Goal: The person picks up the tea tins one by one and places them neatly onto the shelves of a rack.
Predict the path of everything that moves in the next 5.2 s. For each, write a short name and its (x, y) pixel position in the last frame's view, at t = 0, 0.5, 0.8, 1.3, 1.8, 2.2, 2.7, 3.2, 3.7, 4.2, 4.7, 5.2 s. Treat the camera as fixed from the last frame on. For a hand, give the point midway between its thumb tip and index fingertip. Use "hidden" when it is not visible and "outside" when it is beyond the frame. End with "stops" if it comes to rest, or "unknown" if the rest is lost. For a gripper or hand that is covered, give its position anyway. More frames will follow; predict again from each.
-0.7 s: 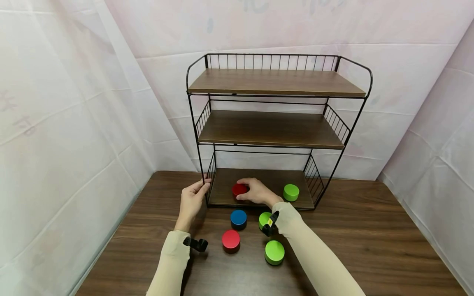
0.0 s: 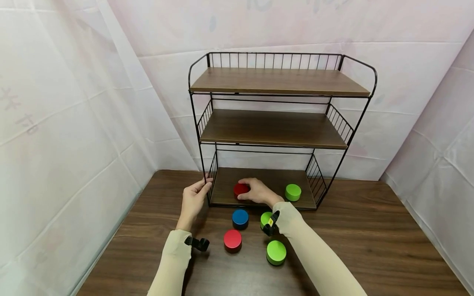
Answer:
right hand: (232, 190) (234, 189) (236, 189) (238, 189) (243, 191) (248, 195) (255, 199) (261, 206) (264, 212) (263, 217) (262, 222) (262, 223)

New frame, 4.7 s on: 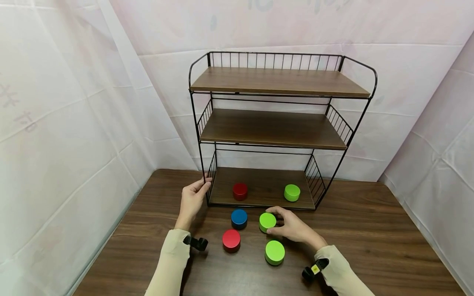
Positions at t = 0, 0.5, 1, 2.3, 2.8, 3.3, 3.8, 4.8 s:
round green tea tin: (267, 222) (267, 223) (270, 222) (278, 210) (285, 196) (288, 191) (293, 181) (295, 156)
right hand: (260, 222) (260, 222) (262, 222) (271, 209) (277, 197) (280, 191) (286, 182) (288, 155)

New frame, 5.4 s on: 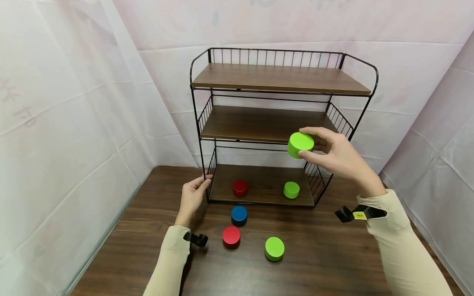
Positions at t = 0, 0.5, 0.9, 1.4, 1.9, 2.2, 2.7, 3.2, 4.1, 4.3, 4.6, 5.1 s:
round green tea tin: (301, 145) (307, 134) (313, 128) (316, 125) (315, 126) stops
right hand: (294, 143) (301, 129) (307, 124) (310, 121) (308, 121) (307, 122) (308, 124) (310, 124) (322, 136) (321, 144) (305, 163) (289, 182)

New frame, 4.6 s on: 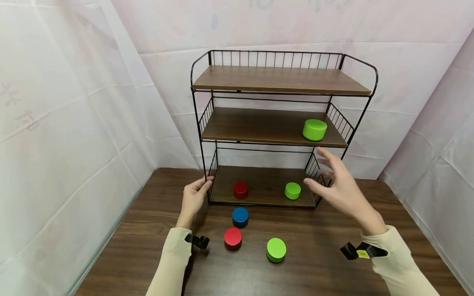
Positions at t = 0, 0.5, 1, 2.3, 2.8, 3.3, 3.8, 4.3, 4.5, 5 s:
right hand: (306, 164) (291, 183) (283, 189) (250, 204) (241, 213) (233, 222) (229, 232) (224, 236) (223, 237) (222, 240)

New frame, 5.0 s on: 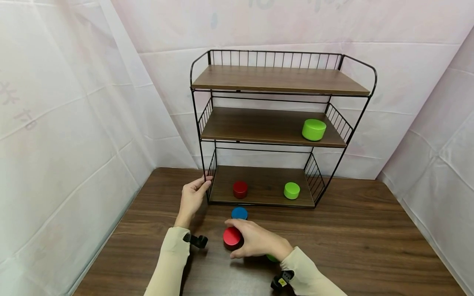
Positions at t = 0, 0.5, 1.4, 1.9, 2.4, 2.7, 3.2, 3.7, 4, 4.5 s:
round red tea tin: (232, 238) (232, 238) (232, 239) (234, 235) (242, 227) (247, 222) (251, 216) (253, 211) (253, 209) (253, 202)
right hand: (221, 240) (222, 241) (222, 242) (225, 237) (234, 229) (239, 224) (243, 218) (244, 212) (245, 209) (245, 203)

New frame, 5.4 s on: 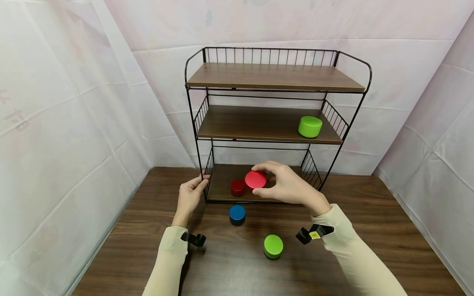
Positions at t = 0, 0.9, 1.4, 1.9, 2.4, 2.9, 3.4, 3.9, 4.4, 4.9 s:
round red tea tin: (256, 181) (256, 168) (254, 161) (253, 152) (249, 147) (245, 138) (243, 131) (242, 128) stops
right hand: (247, 182) (248, 167) (247, 159) (244, 150) (241, 145) (237, 136) (235, 127) (233, 124) (233, 122) (233, 120)

